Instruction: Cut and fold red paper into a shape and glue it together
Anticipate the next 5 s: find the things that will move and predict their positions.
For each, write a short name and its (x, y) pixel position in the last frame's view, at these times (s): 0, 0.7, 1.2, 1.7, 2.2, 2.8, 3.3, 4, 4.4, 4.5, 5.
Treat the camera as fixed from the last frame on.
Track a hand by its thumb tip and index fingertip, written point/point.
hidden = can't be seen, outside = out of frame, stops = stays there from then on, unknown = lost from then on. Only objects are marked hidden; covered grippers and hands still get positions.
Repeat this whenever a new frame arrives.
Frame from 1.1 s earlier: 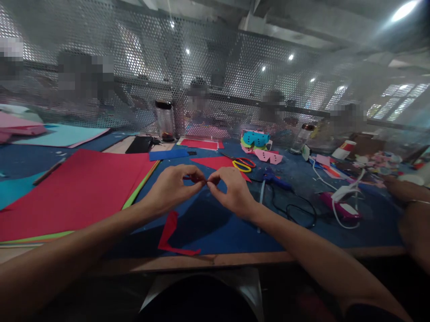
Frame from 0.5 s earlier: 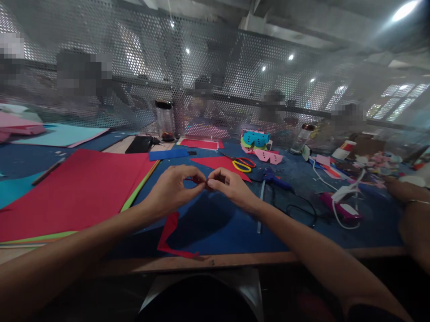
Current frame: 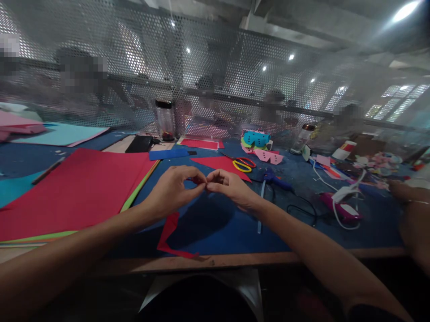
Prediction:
red paper glasses: (169, 227) (168, 226) (168, 226) (169, 226) (170, 225) (170, 225) (171, 224) (174, 206) (176, 200) (176, 199) (193, 184)
left hand: (205, 183)/(207, 186) (204, 182)/(205, 185) (204, 183)/(206, 184) (203, 182)/(206, 183) (202, 182)/(206, 184) (202, 181)/(205, 184) (202, 181)/(205, 183) (191, 170)/(192, 170) (183, 170)/(189, 168) (183, 170)/(188, 167) (182, 163)/(184, 168)
right hand: (206, 187)/(208, 181) (206, 184)/(208, 182) (207, 184)/(207, 184) (209, 183)/(207, 185) (208, 182)/(206, 183) (209, 181)/(208, 184) (210, 179)/(209, 185) (210, 183)/(207, 184) (198, 210)/(192, 204) (200, 204)/(195, 204) (221, 179)/(216, 179)

